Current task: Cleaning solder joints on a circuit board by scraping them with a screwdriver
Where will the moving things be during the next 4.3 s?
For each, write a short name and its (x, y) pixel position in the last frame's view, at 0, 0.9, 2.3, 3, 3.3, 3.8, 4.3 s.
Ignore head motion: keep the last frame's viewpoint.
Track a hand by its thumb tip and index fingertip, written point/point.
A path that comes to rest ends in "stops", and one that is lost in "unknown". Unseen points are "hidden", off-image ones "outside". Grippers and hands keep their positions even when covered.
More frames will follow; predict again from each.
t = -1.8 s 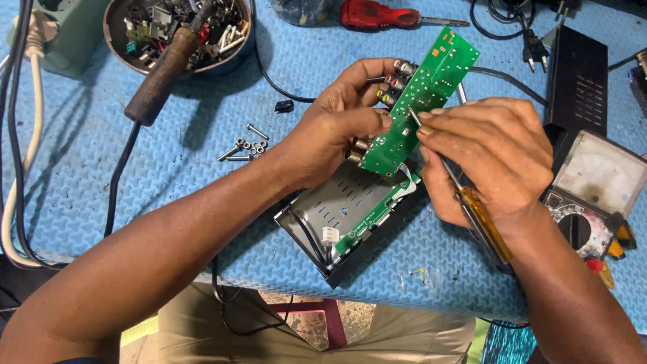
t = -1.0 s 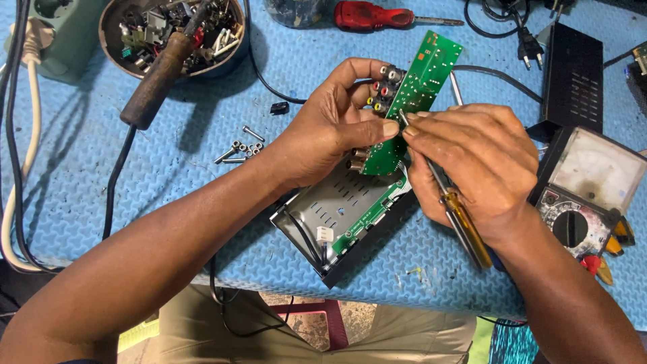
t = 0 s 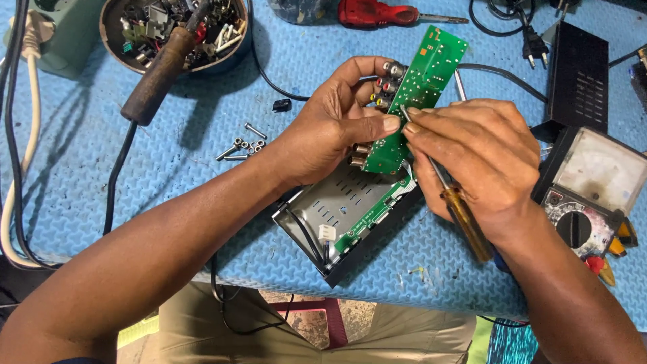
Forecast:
green circuit board: (414, 98) (422, 113) (415, 125) (427, 125) stops
amber-handled screwdriver: (449, 189) (559, 119) (535, 109) (551, 101) (539, 105) (550, 102) (540, 109)
left hand: (397, 126)/(395, 76) (403, 107)/(421, 78) (405, 109)/(430, 80) (417, 110)/(433, 82) stops
right hand: (411, 134)/(408, 134) (474, 113)/(467, 105) (456, 109)/(441, 109) (473, 108)/(453, 104) (466, 111)/(448, 109) (474, 111)/(453, 108) (468, 112)/(449, 109)

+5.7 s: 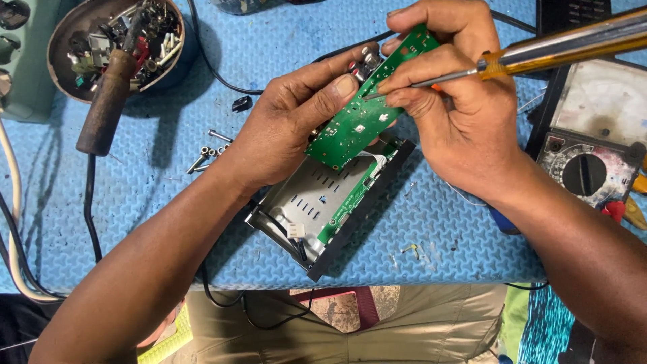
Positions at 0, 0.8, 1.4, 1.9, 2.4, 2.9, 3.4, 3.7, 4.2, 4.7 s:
green circuit board: (369, 100) (369, 100) (370, 93) (372, 93) (369, 90) (372, 89) (371, 89) (370, 90) (371, 88) (367, 85)
amber-handled screwdriver: (481, 69) (484, 59) (502, 51) (494, 49) (508, 38) (491, 48) (494, 42) (491, 47) (506, 52) (498, 60)
left hand: (351, 86)/(379, 49) (352, 89)/(381, 50) (346, 80)/(373, 51) (346, 81)/(374, 50) (343, 77)/(371, 48) (344, 75)/(371, 46) (344, 72)/(372, 45) (341, 76)/(370, 46) stops
right hand: (397, 82)/(388, 80) (405, 81)/(393, 82) (413, 68)/(403, 72) (409, 72)/(399, 74) (420, 63)/(409, 66) (408, 67)/(405, 73) (417, 65)/(412, 74) (408, 65)/(405, 75) (410, 62)/(406, 66) (402, 64)/(400, 63)

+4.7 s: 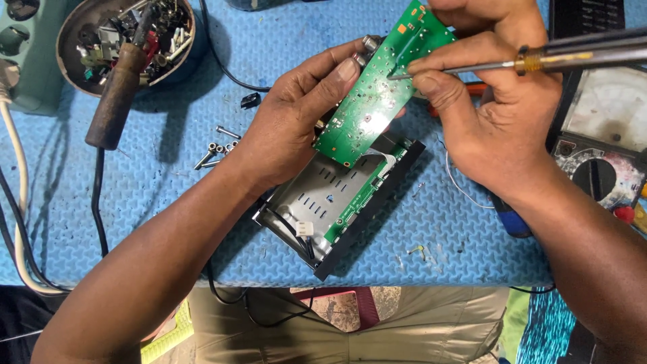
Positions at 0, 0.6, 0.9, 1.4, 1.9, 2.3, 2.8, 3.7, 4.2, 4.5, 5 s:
green circuit board: (383, 85) (385, 86) (387, 86) (386, 86) (386, 84) (385, 84) (385, 84) (380, 78) (364, 73) stops
amber-handled screwdriver: (519, 64) (526, 57) (524, 64) (502, 76) (496, 75) (498, 80) (493, 81) (509, 122) (452, 161) (445, 153) (443, 158)
left hand: (355, 72)/(382, 44) (359, 75)/(386, 44) (359, 74)/(387, 46) (356, 71)/(384, 46) (356, 70)/(384, 46) (355, 70)/(381, 46) (355, 69)/(381, 45) (350, 65)/(377, 40) (336, 54)/(358, 50) (330, 51)/(345, 53) (326, 56)/(343, 53)
right hand: (420, 64)/(417, 64) (420, 60)/(420, 65) (423, 59)/(420, 62) (408, 71)/(406, 71) (403, 81)/(406, 81) (403, 79)/(402, 81) (398, 83)/(398, 84) (403, 78)/(415, 76) (391, 97)/(389, 103) (369, 103)/(375, 117) (379, 107)/(382, 123)

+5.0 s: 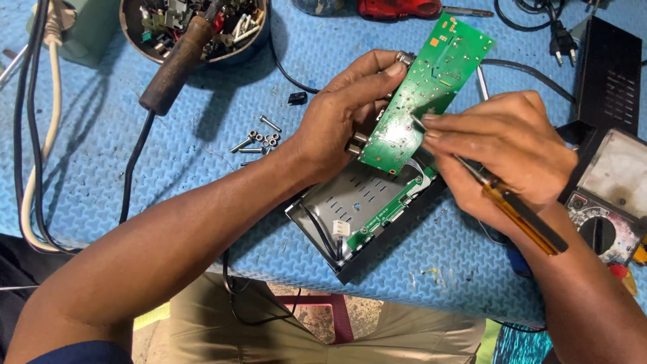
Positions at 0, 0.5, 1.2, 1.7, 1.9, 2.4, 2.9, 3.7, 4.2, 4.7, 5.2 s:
amber-handled screwdriver: (488, 186) (482, 187) (478, 186) (478, 186) (479, 185) (474, 186) (474, 186) (472, 191) (468, 194) (481, 194) (479, 194)
right hand: (435, 128)/(435, 143) (424, 133)/(427, 142) (417, 133)/(418, 143) (420, 132)/(418, 144) (416, 133)/(420, 142) (413, 129)/(417, 141) (414, 131)/(417, 142) (417, 133)/(419, 146) (417, 140)/(418, 148) (419, 135)/(422, 148) (434, 136)/(435, 140)

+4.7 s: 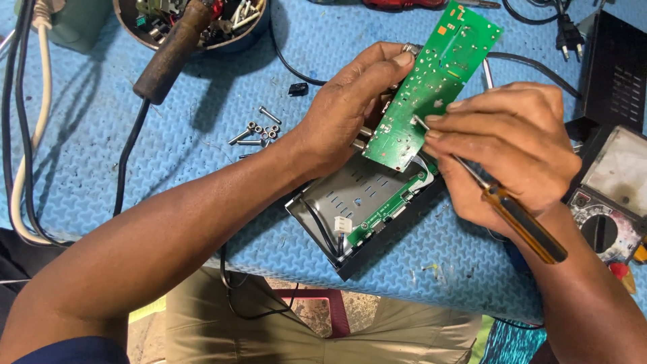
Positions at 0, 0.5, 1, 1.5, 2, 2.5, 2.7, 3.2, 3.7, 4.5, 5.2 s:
green circuit board: (433, 86) (432, 88) (433, 89) (434, 88) (433, 88) (438, 90) (438, 92) (438, 92) (441, 94) (446, 100) (443, 100)
amber-handled screwdriver: (489, 190) (487, 190) (491, 190) (496, 185) (494, 188) (489, 193) (485, 192) (485, 190) (517, 178) (537, 180) (543, 179)
left hand: (407, 62)/(420, 69) (409, 63)/(420, 71) (409, 64)/(420, 70) (410, 63)/(420, 70) (409, 64)/(421, 71) (412, 67)/(425, 71) (412, 66)/(425, 71) (409, 71)/(428, 70) (416, 72)/(436, 70) (425, 74)/(443, 74) (423, 75)/(440, 72)
right hand: (427, 129)/(430, 142) (442, 129)/(442, 134) (443, 126)/(441, 135) (444, 122)/(443, 133) (441, 127)/(440, 136) (440, 129)/(439, 139) (439, 130)/(438, 137) (441, 130)/(436, 134) (451, 117)/(463, 120) (455, 127)/(464, 131) (470, 128)/(471, 133)

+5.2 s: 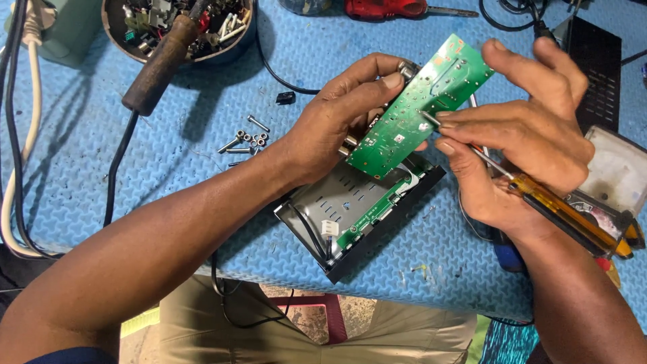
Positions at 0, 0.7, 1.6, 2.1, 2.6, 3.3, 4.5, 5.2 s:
amber-handled screwdriver: (514, 179) (512, 177) (556, 174) (538, 180) (585, 165) (596, 117) (595, 108) (586, 123)
right hand: (445, 132)/(447, 137) (436, 130)/(447, 136) (490, 116)/(489, 123) (474, 124)/(473, 126) (552, 118)/(534, 93) (529, 86)/(548, 53) (560, 77)/(542, 82) (497, 92)/(533, 91)

